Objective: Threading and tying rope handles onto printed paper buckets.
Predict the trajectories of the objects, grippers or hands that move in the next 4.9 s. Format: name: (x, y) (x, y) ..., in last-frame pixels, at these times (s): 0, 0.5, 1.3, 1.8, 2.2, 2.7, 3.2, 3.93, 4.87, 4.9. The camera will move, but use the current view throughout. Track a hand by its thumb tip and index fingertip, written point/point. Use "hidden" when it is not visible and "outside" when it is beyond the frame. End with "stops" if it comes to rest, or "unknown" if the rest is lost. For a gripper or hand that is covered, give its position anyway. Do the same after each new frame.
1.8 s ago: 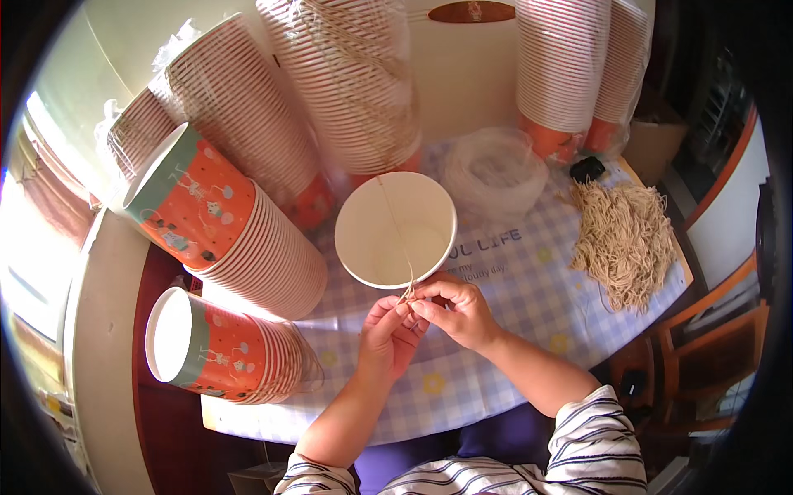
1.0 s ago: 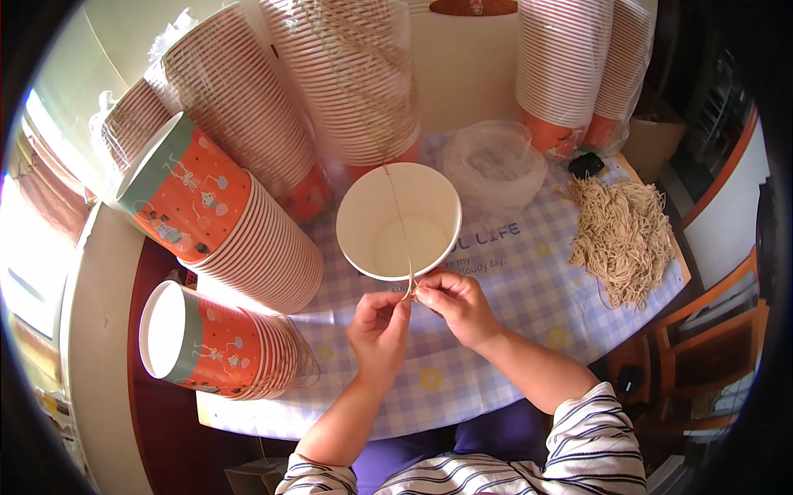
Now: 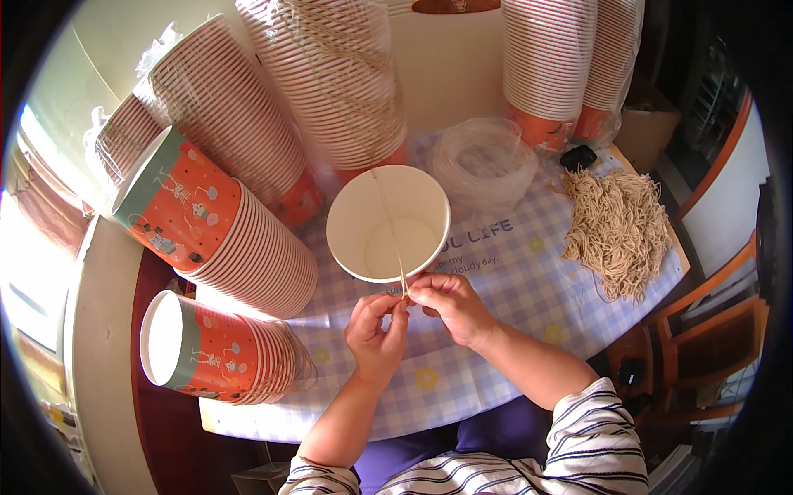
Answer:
tan rope handle: (403, 272) (403, 271) (389, 273) stops

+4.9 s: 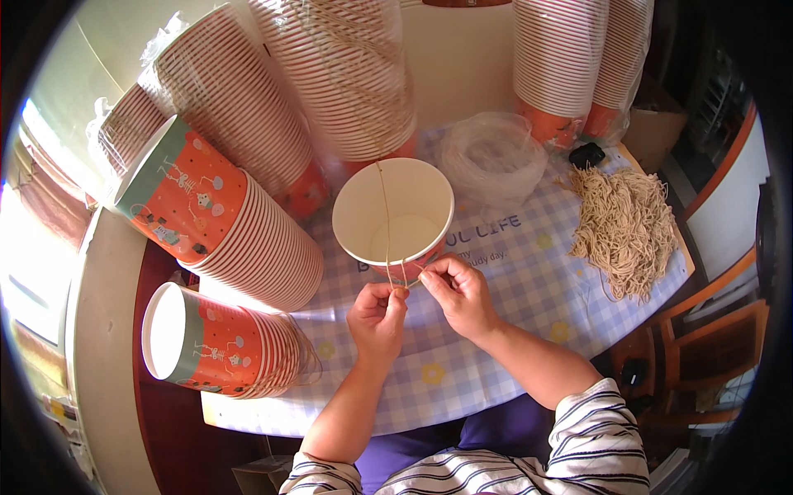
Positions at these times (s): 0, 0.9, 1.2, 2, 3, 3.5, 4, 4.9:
tan rope handle: (390, 269) (394, 269) (396, 273) (364, 273) (379, 274) (383, 275) (388, 258) hidden
left hand: (399, 289)/(400, 290) (404, 297)/(407, 302) (393, 294)/(402, 300) (416, 297)/(411, 286) (421, 303)/(426, 300) (420, 304)/(421, 299) (415, 307)/(419, 297) (398, 277)/(405, 252)
right hand: (422, 277)/(424, 279) (414, 296)/(411, 294) (433, 273)/(425, 271) (421, 277)/(415, 276) (418, 270)/(416, 274) (432, 261)/(435, 271) (410, 226)/(395, 230) (448, 276)/(445, 262)

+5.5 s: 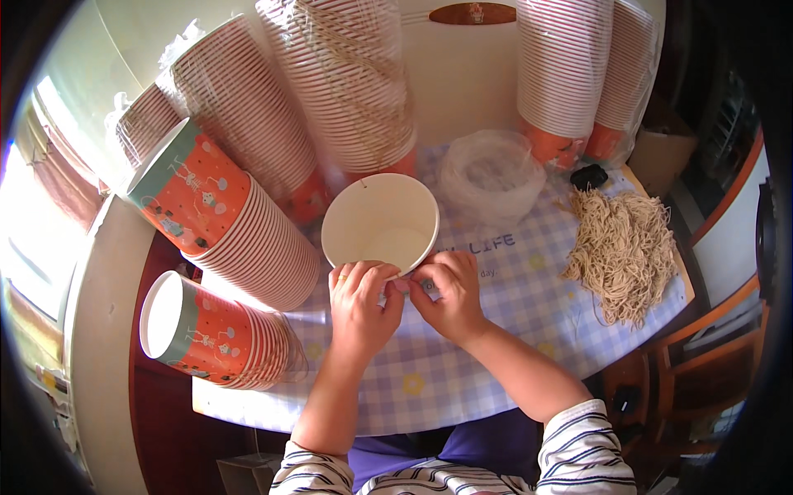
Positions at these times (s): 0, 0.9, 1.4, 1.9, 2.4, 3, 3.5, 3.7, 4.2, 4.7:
orange printed paper bucket: (380, 230) (375, 228) (386, 226) (387, 224) (384, 225) (384, 225) (382, 226) (384, 230) (395, 237) (387, 233)
tan rope handle: hidden hidden hidden hidden hidden hidden hidden hidden (454, 249) (389, 258)
left hand: (389, 284)/(393, 272) (390, 280)/(390, 264) (393, 282)/(402, 262) (396, 284)/(403, 259) (393, 282)/(397, 261) (394, 276)/(392, 256) (386, 283)/(389, 259) (383, 281)/(390, 266) (362, 297)/(370, 290) (324, 286)/(324, 259)
right hand: (413, 281)/(420, 278) (405, 288)/(410, 285) (407, 287)/(406, 284) (406, 285)/(407, 282) (406, 285)/(409, 284) (406, 284)/(408, 283) (408, 284)/(407, 280) (440, 254)/(436, 254) (458, 243)/(452, 230) (439, 280)/(447, 267)

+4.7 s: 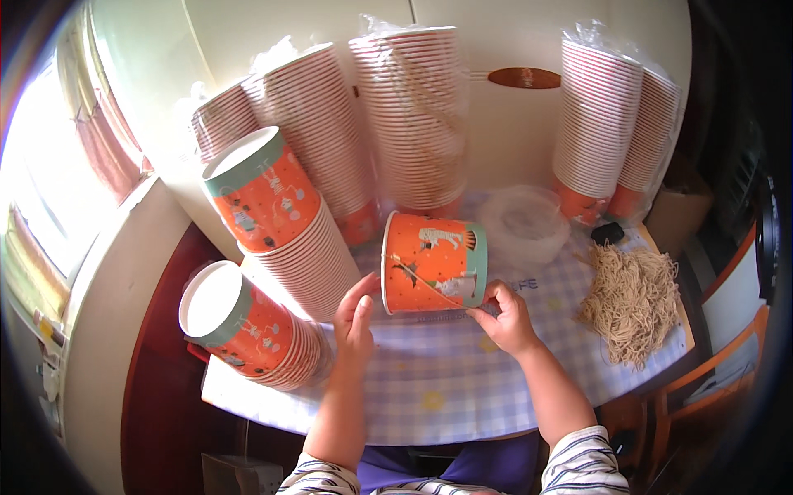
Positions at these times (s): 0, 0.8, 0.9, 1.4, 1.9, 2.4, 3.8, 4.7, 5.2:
orange printed paper bucket: (432, 264) (421, 280) (426, 280) (423, 272) (423, 269) (423, 270) (418, 274) (390, 275) (412, 275)
left hand: (370, 301)/(374, 277) (419, 317)/(418, 303) (423, 320)/(423, 305) (437, 318)/(445, 301) (439, 315)/(445, 296) (437, 312)/(445, 292) (435, 324)/(439, 308) (418, 319)/(414, 303) (427, 321)/(429, 308)
right hand: (470, 310)/(479, 299) (460, 332)/(475, 310) (451, 339)/(464, 318) (446, 323)/(452, 318) (440, 322)/(442, 317) (441, 322)/(444, 317) (459, 330)/(463, 292) (447, 335)/(453, 329) (440, 325)/(443, 321)

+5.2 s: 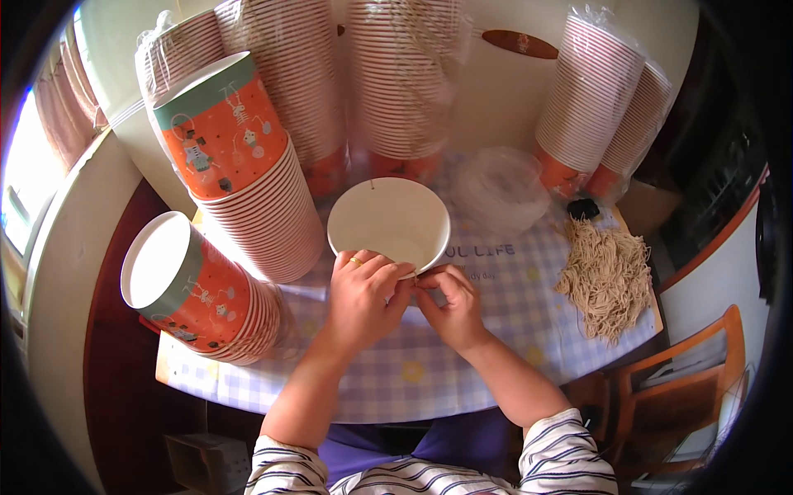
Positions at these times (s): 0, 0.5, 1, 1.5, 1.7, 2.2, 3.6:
left hand: (406, 283)/(410, 268) (404, 283)/(407, 275) (402, 281)/(409, 271) (404, 278)/(408, 270) (402, 279)/(407, 268) (406, 279)/(421, 257) (397, 281)/(416, 254)

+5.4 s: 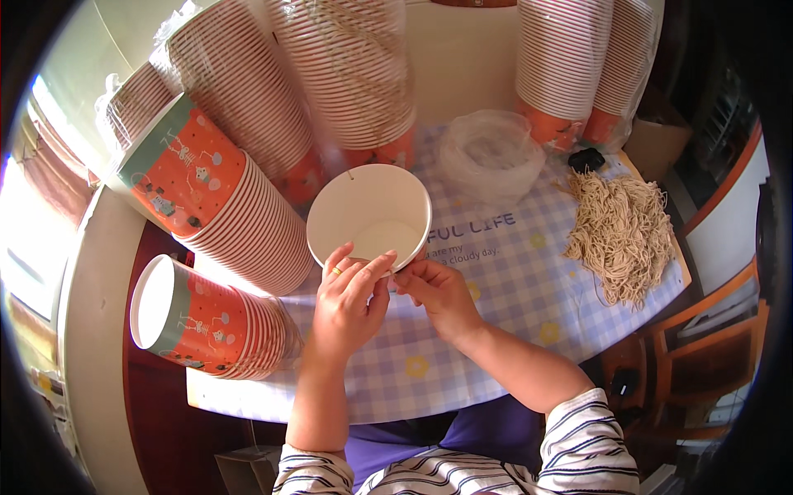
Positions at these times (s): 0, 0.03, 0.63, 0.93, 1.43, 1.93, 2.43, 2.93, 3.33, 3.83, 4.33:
orange printed paper bucket: (369, 220) (369, 220) (367, 220) (365, 219) (367, 220) (367, 220) (368, 222) (387, 227) (387, 224) (416, 186) (119, 293)
left hand: (378, 279)/(393, 253) (379, 279)/(394, 252) (380, 276)/(393, 247) (377, 277)/(389, 246) (383, 278)/(392, 247) (380, 278)/(389, 247) (375, 279)/(391, 248) (363, 278)/(381, 262) (352, 288)/(358, 278) (346, 267)/(334, 248) (380, 261)/(376, 247)
right hand: (399, 278)/(394, 279) (399, 278)/(394, 279) (398, 279)/(395, 279) (393, 285)/(391, 280) (395, 285)/(393, 281) (396, 285)/(397, 282) (402, 282)/(402, 283) (453, 223)/(448, 232) (460, 226)/(446, 230) (493, 220)/(499, 202) (144, 228)/(117, 231)

